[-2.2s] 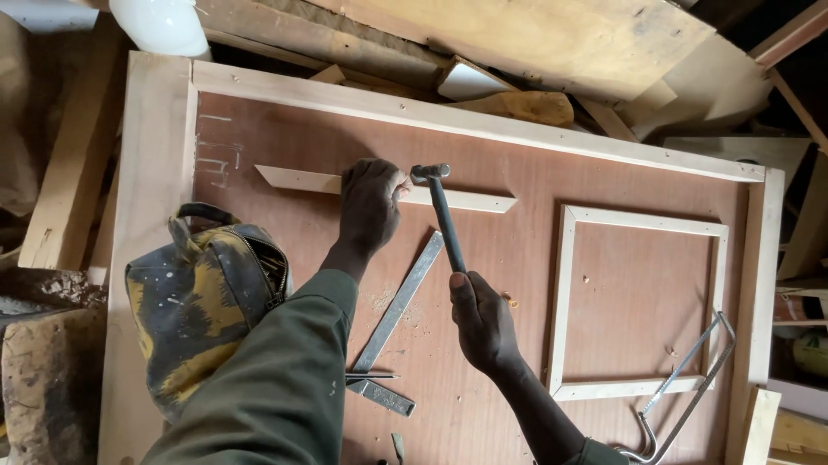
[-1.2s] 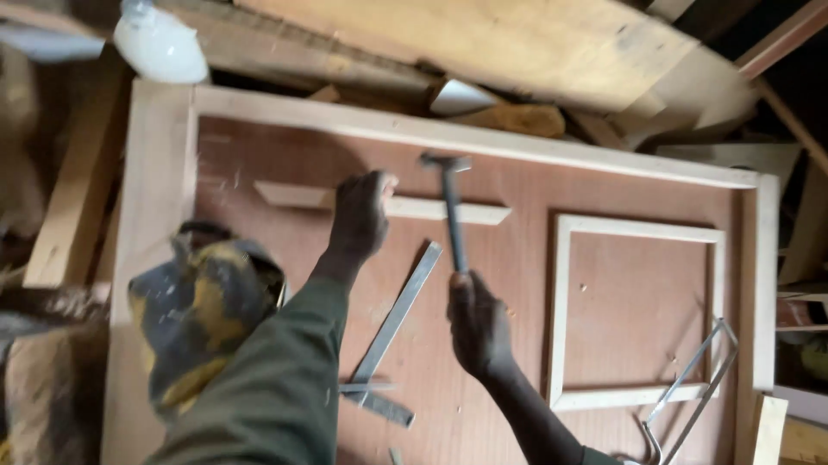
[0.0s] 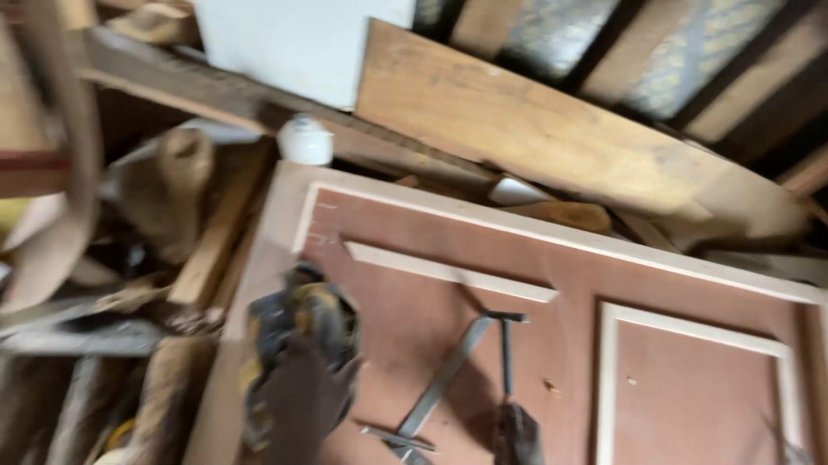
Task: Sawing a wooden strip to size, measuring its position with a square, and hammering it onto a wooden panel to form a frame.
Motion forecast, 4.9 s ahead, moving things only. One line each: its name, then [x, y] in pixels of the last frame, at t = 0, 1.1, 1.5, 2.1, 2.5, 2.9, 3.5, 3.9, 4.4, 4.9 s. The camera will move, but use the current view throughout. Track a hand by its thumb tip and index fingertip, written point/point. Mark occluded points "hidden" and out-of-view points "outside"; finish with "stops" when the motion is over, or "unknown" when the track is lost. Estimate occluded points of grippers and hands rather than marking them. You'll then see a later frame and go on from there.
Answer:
metal hammer: [506, 362] [506, 366] [501, 359] [496, 393] [496, 393] [496, 393] [492, 393] [521, 360] [484, 315] [479, 317]
yellow and grey camouflage bag: [300, 342] [181, 245] [213, 192] [220, 197] [225, 201] stops
thin metal nail punch: hidden hidden hidden hidden hidden outside [480, 375] [451, 271] stops
left hand: [364, 360]/[292, 346] [117, 209]/[119, 202] [226, 247]/[227, 234] outside outside outside [445, 306]/[446, 306] [436, 261]/[436, 264] stops
right hand: [509, 402]/[502, 427] [510, 394]/[506, 434] [503, 388]/[499, 427] outside outside outside [471, 404]/[490, 418] [514, 389]/[501, 407] [493, 353]/[478, 384] [489, 348]/[482, 385]

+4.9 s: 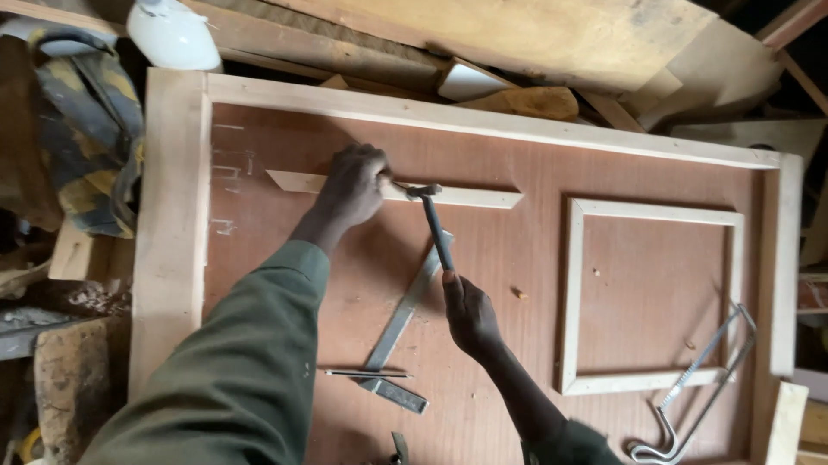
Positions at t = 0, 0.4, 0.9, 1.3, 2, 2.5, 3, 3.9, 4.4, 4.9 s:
metal hammer: [437, 235] [538, 265] [544, 259] [521, 242] [554, 259] [412, 246] [349, 215] [407, 238] [503, 381] [497, 394]
thin metal nail punch: [397, 186] [458, 179] [503, 189] [501, 189] [470, 174] [277, 183] [270, 186] [270, 175] [285, 233] outside
left hand: [386, 177]/[383, 181] [438, 173]/[447, 176] [471, 181]/[481, 183] [476, 185]/[482, 181] [442, 174]/[446, 182] [256, 196]/[266, 196] [267, 191]/[265, 190] [246, 184]/[242, 169] [264, 242]/[269, 237] [272, 410]/[263, 391]
right hand: [451, 268]/[449, 306] [541, 308]/[508, 333] [550, 297]/[540, 332] [531, 275]/[516, 310] [550, 295]/[542, 330] [417, 290]/[424, 324] [357, 255]/[367, 294] [409, 289]/[415, 330] [497, 424]/outside outside

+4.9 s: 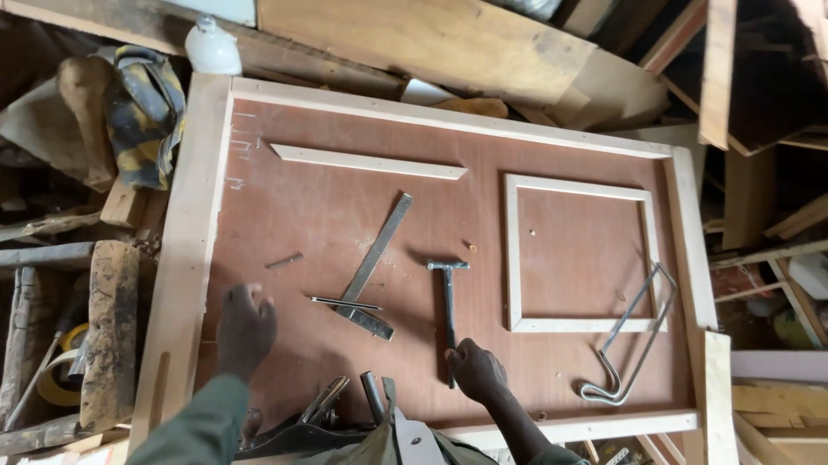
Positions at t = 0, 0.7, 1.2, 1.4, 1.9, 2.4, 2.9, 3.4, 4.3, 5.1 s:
dark striped pencil: [345, 304] [345, 304] [345, 304] [345, 304] [345, 304] [334, 300] [384, 289] [428, 336] [506, 418] outside
left hand: [263, 301]/[256, 290] [305, 451]/[300, 435] outside outside outside outside [213, 443]/[219, 430] [345, 458]/[353, 430] outside outside
right hand: [452, 352]/[460, 365] outside outside outside outside [361, 313]/[360, 307] [386, 331]/[388, 324] [551, 455]/[545, 433] [509, 443]/[515, 453] outside

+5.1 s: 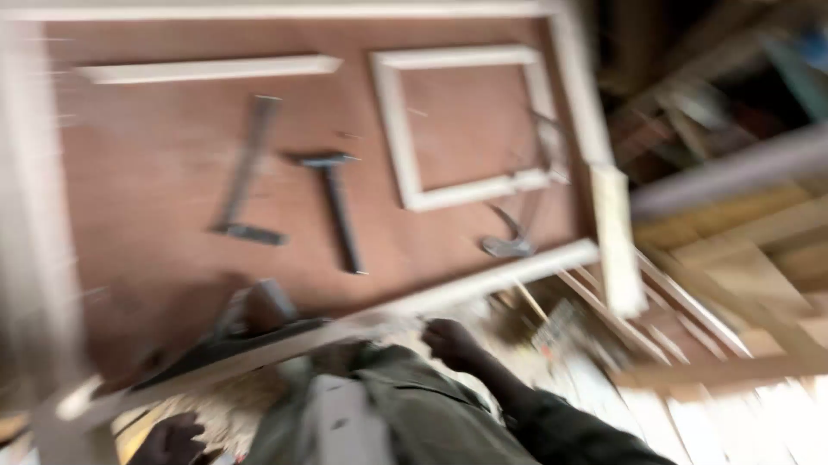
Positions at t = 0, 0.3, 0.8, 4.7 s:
dark striped pencil: [456, 377] [467, 409] hidden hidden
left hand: [184, 436]/[190, 417] [237, 387]/[244, 375] [390, 380]/[391, 372] [439, 273]/[441, 279]
right hand: [423, 336]/[434, 342] [462, 430]/[458, 434] outside unknown

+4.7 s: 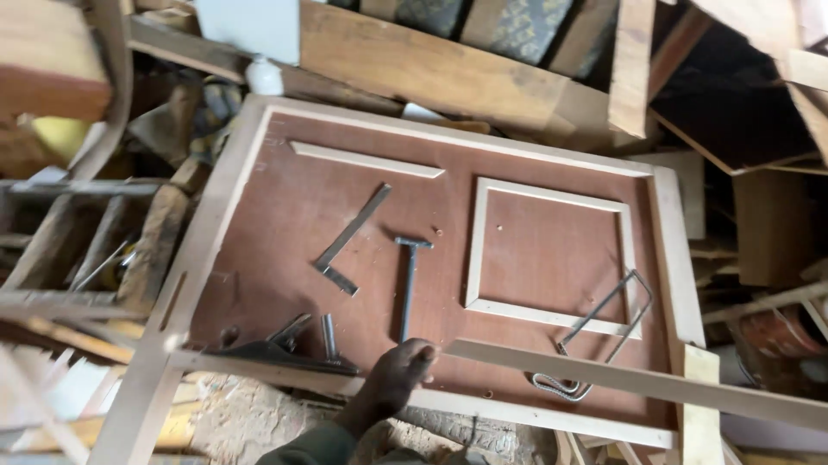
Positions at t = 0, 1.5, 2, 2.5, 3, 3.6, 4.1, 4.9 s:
dark striped pencil: hidden [248, 279] hidden hidden hidden hidden [271, 131] [249, 196]
metal hand plane: [281, 351] [281, 351] [281, 352] [446, 320] [439, 319] stops
long pale wooden strip: [634, 380] [115, 270] [199, 233] [247, 209] [258, 204] [251, 212] [241, 222] [249, 218]
left hand: [432, 346]/[439, 358] [86, 351]/[92, 347] [184, 301]/[177, 293] [235, 260]/[224, 259] [239, 256]/[229, 256] [238, 258]/[229, 257] [212, 279]/[211, 294] [221, 279]/[217, 284]

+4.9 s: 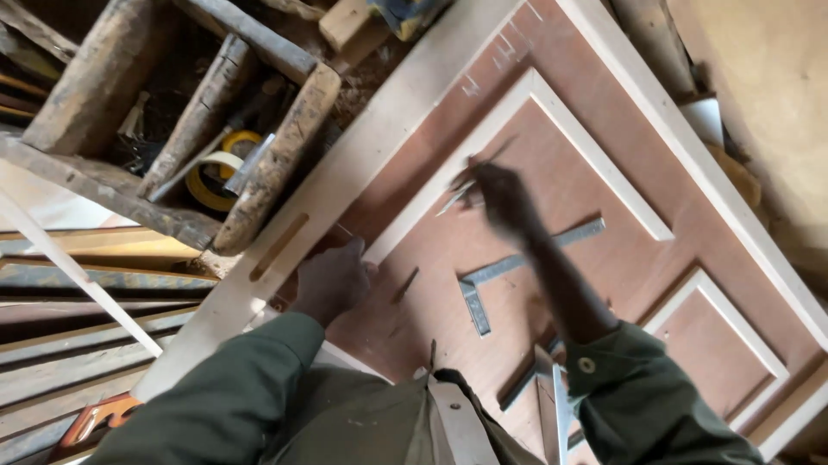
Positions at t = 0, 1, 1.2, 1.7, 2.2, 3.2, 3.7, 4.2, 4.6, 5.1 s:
dark striped pencil: [468, 185] [421, 237] [421, 237] [423, 236] hidden hidden [476, 317] [487, 335] [488, 334] [539, 347]
metal try square: [512, 262] [512, 262] [512, 262] [512, 262] [519, 257] [341, 235] [427, 239] [431, 244] [440, 241] [438, 234]
long pale wooden strip: [433, 189] [433, 201] [432, 201] [435, 200] [435, 198] [447, 214] [557, 276] [553, 276] [544, 269] [555, 274]
left hand: [367, 269]/[357, 267] [370, 268]/[362, 269] [371, 269]/[362, 269] [371, 270]/[362, 273] [376, 267]/[362, 279] [389, 303]/[378, 301] [450, 317]/[449, 300] [437, 341]/[469, 307] [431, 332]/[465, 297] [445, 335]/[469, 301]
right hand: [475, 168]/[458, 181] [409, 251]/[397, 251] [408, 252]/[397, 250] [407, 251]/[399, 250] [463, 322]/[484, 311] [419, 306]/[424, 291] [453, 325]/[453, 325] [462, 327]/[462, 340] [468, 323]/[470, 335] [543, 334]/[519, 334]

